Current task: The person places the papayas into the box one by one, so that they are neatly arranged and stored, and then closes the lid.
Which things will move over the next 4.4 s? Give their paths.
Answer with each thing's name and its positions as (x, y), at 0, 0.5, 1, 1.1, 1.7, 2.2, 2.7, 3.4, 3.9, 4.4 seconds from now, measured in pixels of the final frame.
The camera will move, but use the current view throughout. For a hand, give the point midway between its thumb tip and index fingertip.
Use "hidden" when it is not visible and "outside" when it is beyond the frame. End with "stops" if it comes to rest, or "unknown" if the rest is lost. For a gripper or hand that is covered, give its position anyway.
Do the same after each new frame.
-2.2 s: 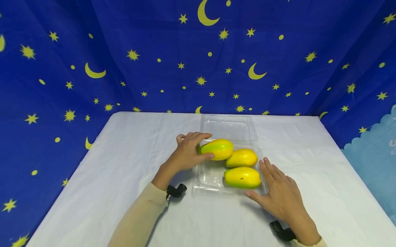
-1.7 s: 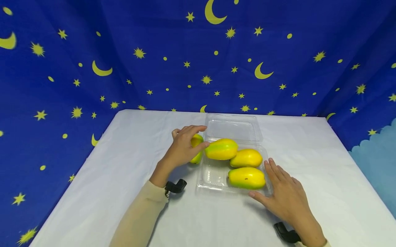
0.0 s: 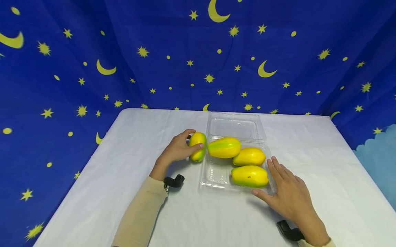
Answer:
plump yellow-green papaya: (198, 147) (197, 147) (197, 147) (197, 147) (194, 141) (193, 133) (202, 132) (212, 138) (221, 145) (227, 152)
left hand: (198, 138) (198, 138) (198, 139) (198, 138) (194, 132) (193, 124) (202, 123) (211, 131) (219, 138) (225, 145)

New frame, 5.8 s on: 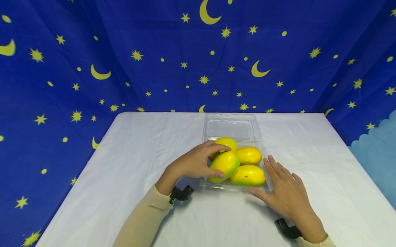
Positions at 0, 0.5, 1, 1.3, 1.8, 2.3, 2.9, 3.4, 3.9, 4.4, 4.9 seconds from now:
left hand: (226, 164) (226, 166) (222, 168) (219, 169) (216, 169) (215, 169) (213, 161) (213, 155) (211, 146) (206, 128) (199, 128)
right hand: (257, 174) (257, 174) (257, 174) (257, 174) (256, 174) (257, 174) (256, 174) (258, 171) (263, 158) (267, 141) (267, 135)

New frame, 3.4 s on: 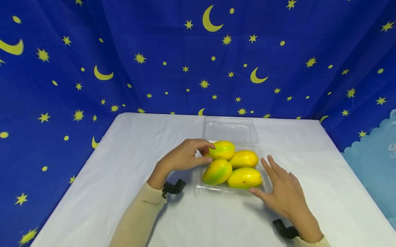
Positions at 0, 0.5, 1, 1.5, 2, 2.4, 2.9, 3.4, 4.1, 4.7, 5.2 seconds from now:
left hand: (212, 156) (211, 148) (206, 131) (199, 130) (200, 133) (202, 135) (202, 136) (201, 137) (203, 137) (205, 137) (205, 133)
right hand: (255, 173) (260, 161) (264, 145) (265, 138) (264, 137) (261, 139) (259, 141) (259, 142) (258, 142) (257, 142) (258, 139)

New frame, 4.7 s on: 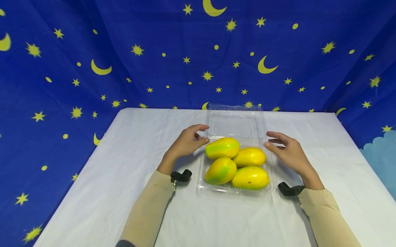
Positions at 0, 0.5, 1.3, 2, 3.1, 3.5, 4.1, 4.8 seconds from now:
left hand: (207, 133) (208, 130) (206, 122) (204, 120) (203, 118) (204, 119) (206, 123) (207, 126)
right hand: (264, 139) (266, 136) (270, 133) (274, 135) (284, 136) stops

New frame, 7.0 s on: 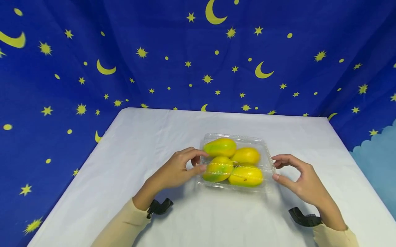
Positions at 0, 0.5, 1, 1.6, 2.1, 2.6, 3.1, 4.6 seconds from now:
left hand: (206, 163) (203, 169) (203, 170) (201, 166) (198, 167) (198, 169) (198, 171) (199, 173)
right hand: (271, 167) (270, 170) (268, 170) (267, 172) stops

